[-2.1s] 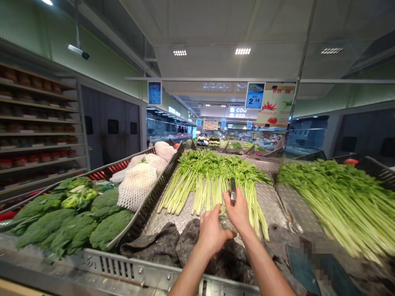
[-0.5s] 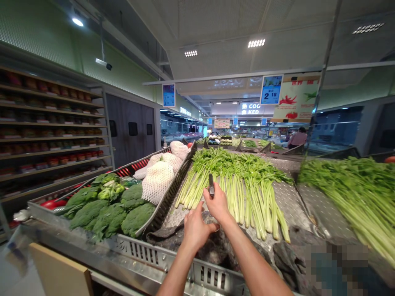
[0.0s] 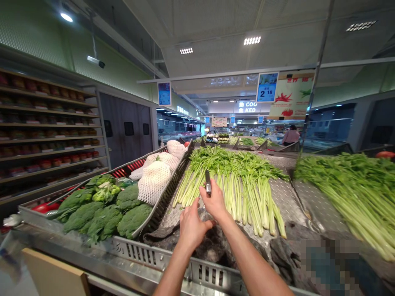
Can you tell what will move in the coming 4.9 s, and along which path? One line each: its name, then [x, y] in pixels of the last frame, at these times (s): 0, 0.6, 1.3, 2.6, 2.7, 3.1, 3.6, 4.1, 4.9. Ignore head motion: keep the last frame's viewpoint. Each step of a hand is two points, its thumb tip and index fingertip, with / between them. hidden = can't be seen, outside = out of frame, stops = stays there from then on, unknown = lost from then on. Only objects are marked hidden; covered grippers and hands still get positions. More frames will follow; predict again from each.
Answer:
clear spray bottle with black nozzle: [206, 208] [203, 213] [222, 210] [199, 223] [198, 223] [206, 221] [227, 221] [239, 222] [260, 229]
left hand: [211, 222]/[199, 199] [207, 227]/[197, 205] [227, 219]/[225, 201] [205, 208]/[202, 203] [204, 208]/[201, 202] [210, 207]/[208, 201] [230, 207]/[227, 198] [243, 209]/[237, 196] [264, 214]/[258, 201]
right hand: [201, 187]/[204, 183] [197, 193]/[199, 190] [216, 196]/[222, 188] [207, 216]/[201, 218] [206, 216]/[200, 218] [213, 215]/[208, 217] [233, 214]/[225, 214] [245, 216]/[239, 217] [266, 223]/[258, 220]

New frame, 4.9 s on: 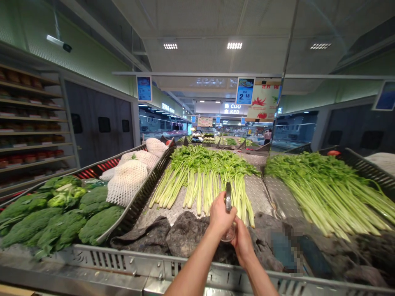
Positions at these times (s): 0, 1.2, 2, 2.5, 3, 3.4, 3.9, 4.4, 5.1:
clear spray bottle with black nozzle: [228, 221] [239, 223] [224, 231] [220, 229] [211, 223] [184, 216] [175, 221] [176, 226] [183, 224]
left hand: [232, 208]/[229, 196] [246, 213]/[240, 197] [230, 223]/[227, 210] [227, 219]/[224, 209] [218, 215]/[215, 207] [189, 207]/[187, 202] [182, 212]/[179, 207] [183, 215]/[180, 209] [189, 216]/[186, 209]
right hand: [234, 216]/[228, 214] [246, 218]/[239, 217] unknown

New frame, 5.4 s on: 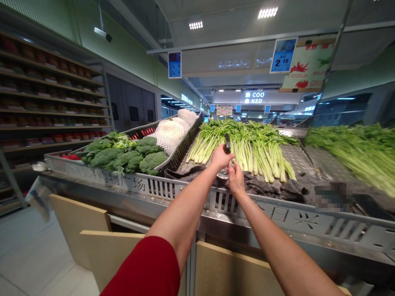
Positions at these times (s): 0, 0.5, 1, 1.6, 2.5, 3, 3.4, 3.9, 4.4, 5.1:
clear spray bottle with black nozzle: [225, 164] [230, 162] [228, 163] [238, 165] [265, 172] [285, 176] [298, 182] [296, 183] [289, 181] [250, 172]
left hand: [233, 156]/[230, 152] [238, 154]/[234, 150] [237, 155]/[233, 151] [246, 157]/[242, 153] [276, 160]/[270, 153] [298, 166]/[288, 159] [321, 175]/[303, 164] [314, 175]/[301, 168] [304, 172]/[290, 165] [262, 160]/[254, 156]
right hand: [230, 166]/[232, 160] [238, 163]/[238, 155] [229, 171]/[236, 157] [238, 173]/[247, 160] [267, 177]/[276, 163] [286, 183]/[297, 169] [296, 189]/[307, 176] [292, 188]/[305, 176] [283, 186]/[295, 173] [249, 176]/[256, 162]

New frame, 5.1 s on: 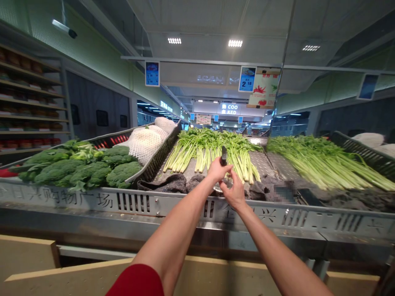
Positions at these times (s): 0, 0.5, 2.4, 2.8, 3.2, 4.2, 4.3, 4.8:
clear spray bottle with black nozzle: [222, 178] [209, 173] [195, 170] [190, 170] [200, 169] [219, 171] [220, 171] [223, 176]
left hand: [232, 166]/[225, 163] [219, 163]/[213, 160] [202, 158]/[197, 156] [199, 158]/[192, 155] [209, 156]/[203, 154] [226, 159]/[220, 156] [228, 160]/[221, 156] [234, 163]/[226, 160]
right hand: [221, 182]/[227, 169] [210, 179]/[215, 165] [196, 175]/[201, 161] [191, 175]/[196, 162] [202, 174]/[207, 160] [219, 177]/[225, 164] [221, 177]/[227, 164] [224, 177]/[227, 165]

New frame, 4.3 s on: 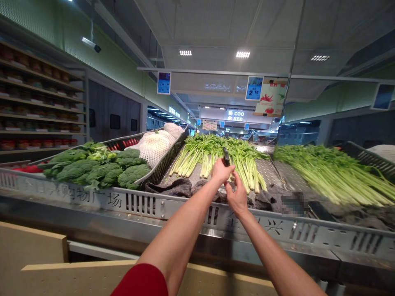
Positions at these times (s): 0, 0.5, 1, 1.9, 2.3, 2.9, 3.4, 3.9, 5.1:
clear spray bottle with black nozzle: [226, 178] [229, 183] [234, 182] [239, 180] [245, 187] [244, 187] [245, 187] [240, 181] [234, 183]
left hand: [234, 166]/[227, 163] [240, 170]/[232, 166] [240, 172]/[237, 166] [239, 187]/[235, 177] [241, 188]/[239, 182] [242, 192]/[239, 183] [242, 190]/[240, 181] [236, 182]/[234, 176] [234, 186]/[234, 179]
right hand: [227, 183]/[232, 171] [229, 183]/[232, 172] [234, 170]/[236, 162] [239, 170]/[240, 168] [246, 174]/[247, 176] [245, 175]/[247, 173] [248, 175]/[250, 174] [241, 170]/[243, 169] [233, 174]/[234, 170]

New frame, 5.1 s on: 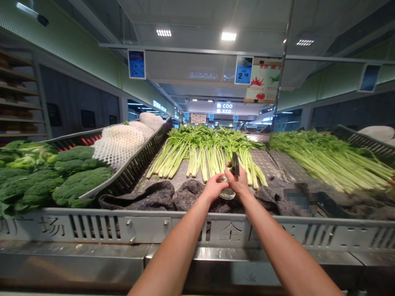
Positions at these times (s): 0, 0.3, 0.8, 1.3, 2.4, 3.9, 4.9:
clear spray bottle with black nozzle: [230, 182] [229, 182] [229, 183] [231, 182] [233, 181] [225, 184] [198, 187]
left hand: [230, 186]/[229, 176] [229, 186]/[229, 177] [229, 186]/[229, 177] [229, 184]/[227, 175] [233, 181]/[227, 176] [225, 184]/[222, 180] [197, 184]/[196, 186]
right hand: [228, 170]/[228, 165] [226, 172]/[227, 166] [226, 171]/[226, 166] [229, 170]/[230, 164] [236, 167]/[240, 164] [224, 169]/[225, 165] [195, 168]/[197, 167]

